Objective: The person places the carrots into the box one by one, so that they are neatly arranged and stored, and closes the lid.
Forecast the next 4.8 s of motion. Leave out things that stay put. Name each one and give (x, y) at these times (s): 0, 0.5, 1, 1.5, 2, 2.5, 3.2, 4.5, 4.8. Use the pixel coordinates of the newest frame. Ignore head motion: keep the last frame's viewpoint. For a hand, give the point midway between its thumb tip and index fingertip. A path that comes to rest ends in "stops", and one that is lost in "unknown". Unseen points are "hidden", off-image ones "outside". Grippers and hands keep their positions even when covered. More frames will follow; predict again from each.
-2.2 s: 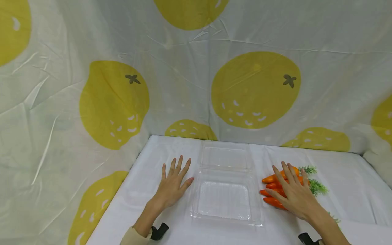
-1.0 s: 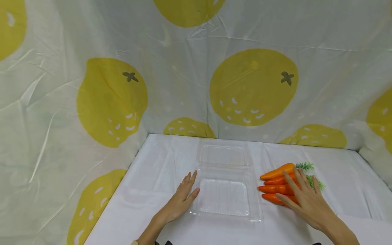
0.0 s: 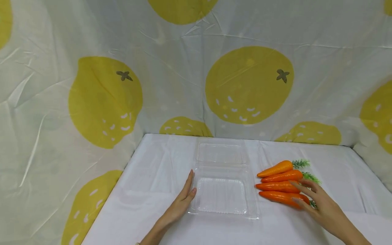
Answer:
orange toy carrot: (285, 198) (286, 198) (284, 198) (284, 198) (287, 187) (277, 176) (244, 173) (223, 179) (222, 181)
right hand: (288, 193) (291, 201) (288, 202) (289, 203) (292, 193) (282, 181) (249, 176) (224, 180) (222, 181)

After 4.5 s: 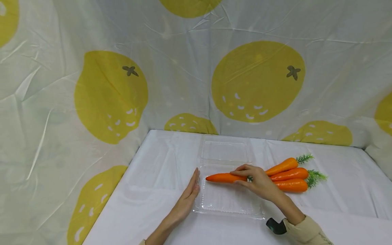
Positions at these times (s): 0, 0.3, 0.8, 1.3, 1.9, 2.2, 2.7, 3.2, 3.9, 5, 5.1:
right hand: (229, 179) (227, 180) (226, 181) (225, 182) (225, 183) (225, 183) (225, 183) (232, 176) (270, 173) (289, 179) (290, 180)

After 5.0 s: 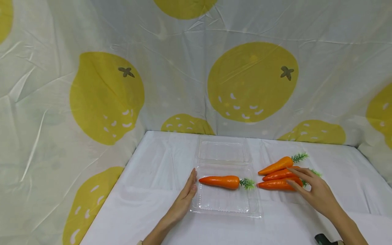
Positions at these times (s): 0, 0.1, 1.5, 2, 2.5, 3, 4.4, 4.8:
orange toy carrot: (282, 184) (282, 184) (282, 183) (282, 186) (282, 187) (281, 187) (284, 180) (283, 176)
right hand: (285, 177) (285, 178) (287, 184) (285, 186) (284, 188) (284, 189) (286, 183) (285, 179)

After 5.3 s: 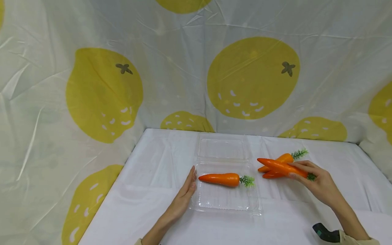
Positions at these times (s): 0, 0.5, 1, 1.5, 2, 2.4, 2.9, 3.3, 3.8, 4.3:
orange toy carrot: (284, 169) (281, 166) (271, 168) (264, 168) (259, 170) (255, 172) (250, 174) (245, 176) (240, 178) (235, 178)
right hand: (287, 171) (284, 169) (273, 170) (266, 170) (259, 172) (256, 173) (250, 176) (245, 177) (240, 178) (235, 180)

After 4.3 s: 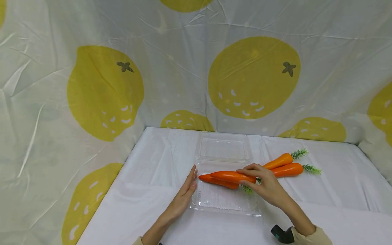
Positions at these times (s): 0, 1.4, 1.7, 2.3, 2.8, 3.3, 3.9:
orange toy carrot: (235, 178) (228, 182) (227, 183) (226, 186) (226, 188) (224, 189) (223, 189)
right hand: (235, 179) (228, 184) (227, 184) (225, 187) (225, 187) stops

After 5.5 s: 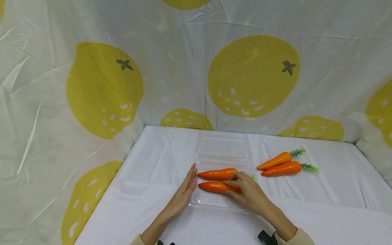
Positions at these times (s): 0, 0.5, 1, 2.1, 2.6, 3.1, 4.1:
right hand: (221, 188) (222, 186) (227, 182) (252, 164) (260, 160) (269, 158) (280, 158)

